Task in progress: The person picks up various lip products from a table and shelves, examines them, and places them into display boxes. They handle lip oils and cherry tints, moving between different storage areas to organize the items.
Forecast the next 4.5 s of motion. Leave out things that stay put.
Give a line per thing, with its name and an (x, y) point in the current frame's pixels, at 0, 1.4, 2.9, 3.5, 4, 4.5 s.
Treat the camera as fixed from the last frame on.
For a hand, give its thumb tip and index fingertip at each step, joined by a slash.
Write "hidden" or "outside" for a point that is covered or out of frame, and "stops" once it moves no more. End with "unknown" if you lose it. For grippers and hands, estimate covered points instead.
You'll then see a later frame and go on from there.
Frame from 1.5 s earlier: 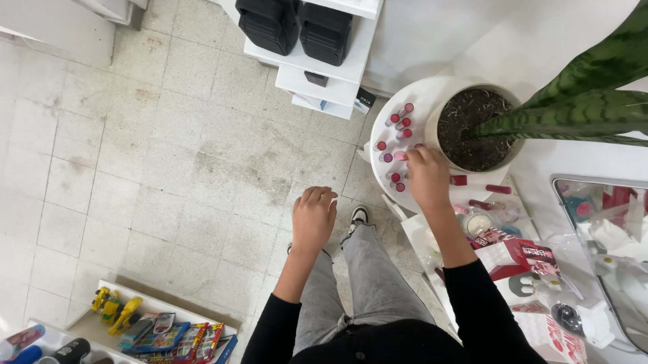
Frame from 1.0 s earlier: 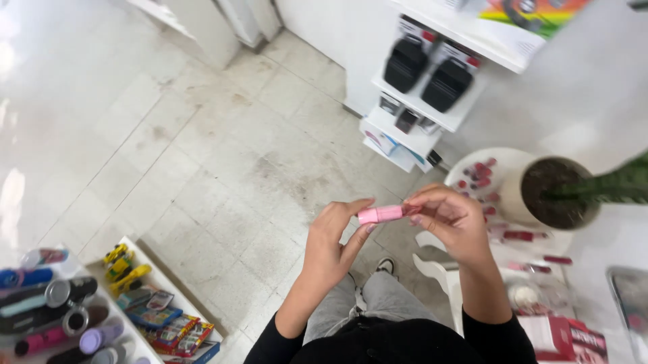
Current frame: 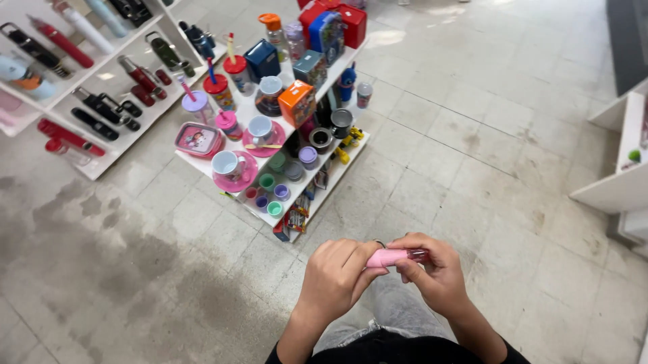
pink lip oil tube with red tip: (396, 258) (347, 158) (397, 176) (377, 169) (411, 184) (368, 174)
left hand: (387, 271)/(377, 246) (350, 164)/(334, 166) (403, 186)/(380, 196) (387, 180)/(366, 187) (419, 196)/(392, 202) (378, 182)/(357, 195)
right hand: (398, 261)/(392, 248) (350, 154)/(344, 156) (353, 105)/(356, 105) (351, 113)/(355, 111) (339, 123)/(344, 120) (340, 126)/(345, 123)

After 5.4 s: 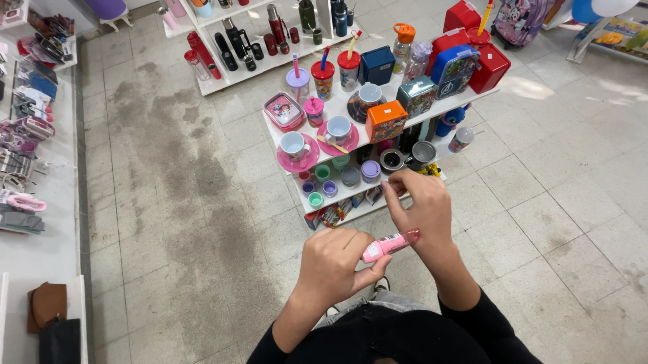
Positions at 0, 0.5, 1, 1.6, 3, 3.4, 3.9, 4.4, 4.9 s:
pink lip oil tube with red tip: (391, 245) (422, 275) (410, 250) (398, 243) (392, 241) (404, 262) (391, 256) (399, 262) (407, 273)
left hand: (386, 257)/(367, 250) (413, 289)/(394, 273) (401, 265)/(381, 252) (389, 252)/(376, 232) (393, 258)/(381, 234) (410, 278)/(406, 253) (402, 268)/(388, 244) (408, 277)/(397, 253) (410, 285)/(404, 266)
right hand: (384, 184)/(392, 184) (390, 181)/(397, 181) (391, 183)/(397, 183) (399, 182)/(405, 181) (388, 187)/(396, 185) (387, 186)/(396, 182) (382, 198)/(393, 192) stops

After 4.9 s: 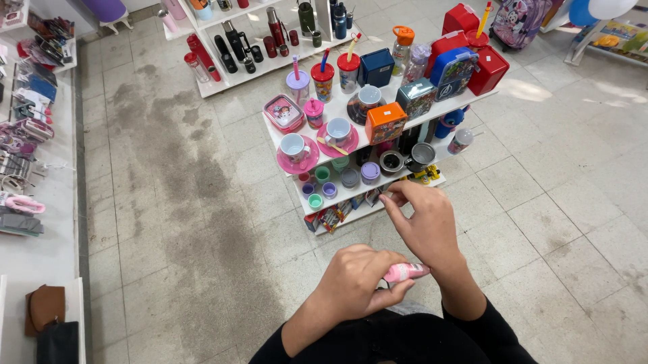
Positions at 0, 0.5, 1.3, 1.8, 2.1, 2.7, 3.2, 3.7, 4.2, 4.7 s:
pink lip oil tube with red tip: (406, 272) (361, 222) (384, 232) (385, 235) (381, 249) (381, 242) (375, 242) (381, 239) (382, 231) (398, 208)
left hand: (409, 284)/(403, 265) (365, 231)/(352, 215) (379, 244)/(367, 224) (372, 245)/(363, 232) (375, 252)/(370, 253) (383, 256)/(373, 229) (381, 259)/(366, 238) (382, 256)/(366, 230) (378, 249)/(364, 224) (387, 217)/(375, 197)
right hand: (382, 198)/(391, 193) (380, 210)/(382, 194) (393, 231)/(384, 225) (391, 237)/(383, 228) (387, 256)/(381, 243) (389, 247)/(380, 230) (391, 244)/(387, 218) (397, 239)/(392, 225) (395, 230)/(393, 219) (393, 223)/(392, 204)

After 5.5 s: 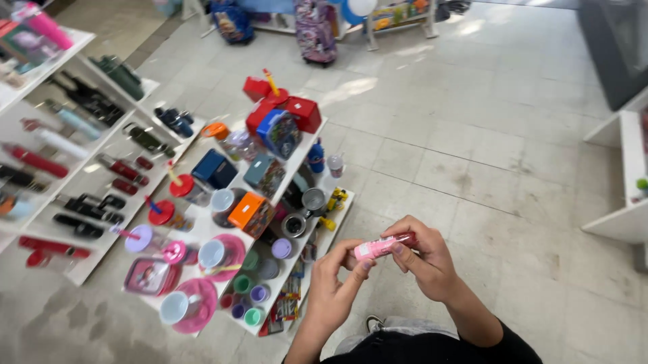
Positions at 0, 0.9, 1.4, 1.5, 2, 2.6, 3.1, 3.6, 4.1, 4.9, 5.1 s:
pink lip oil tube with red tip: (384, 247) (320, 238) outside outside outside outside outside outside outside outside outside
left hand: (370, 261)/(368, 248) (306, 254)/(306, 245) outside outside outside outside outside outside outside outside outside
right hand: (397, 243)/(387, 239) (334, 232)/(325, 229) (182, 363)/outside outside outside outside outside outside outside outside outside

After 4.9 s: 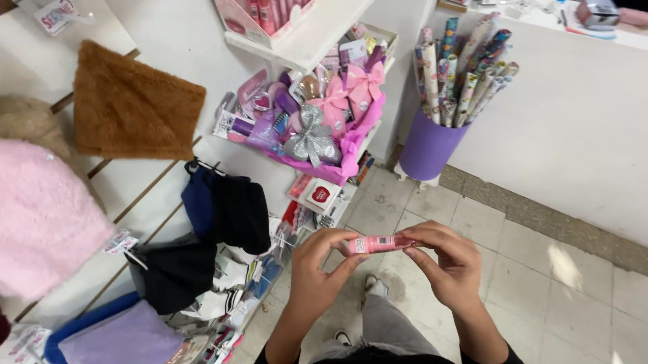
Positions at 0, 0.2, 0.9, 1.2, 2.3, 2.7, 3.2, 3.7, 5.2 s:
pink lip oil tube with red tip: (380, 244) (356, 162) outside outside outside outside outside outside outside
left hand: (364, 258)/(355, 235) (313, 187)/(309, 179) (269, 50)/(266, 41) (248, 40)/(245, 31) (273, 38)/(258, 10) (266, 25)/outside outside outside (248, 1)/outside
right hand: (406, 252)/(406, 234) (378, 167)/(379, 150) outside outside outside outside outside outside outside

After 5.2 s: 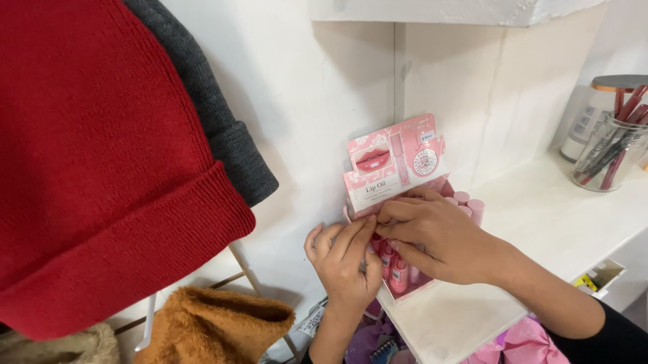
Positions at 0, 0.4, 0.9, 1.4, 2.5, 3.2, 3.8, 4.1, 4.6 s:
left hand: (370, 250)/(371, 219) (366, 251)/(364, 225) (362, 255)/(340, 217) (362, 257)/(345, 220) outside unknown
right hand: (398, 253)/(380, 239) (400, 237)/(381, 220) (527, 174)/(473, 174) (514, 223)/(451, 202) outside unknown

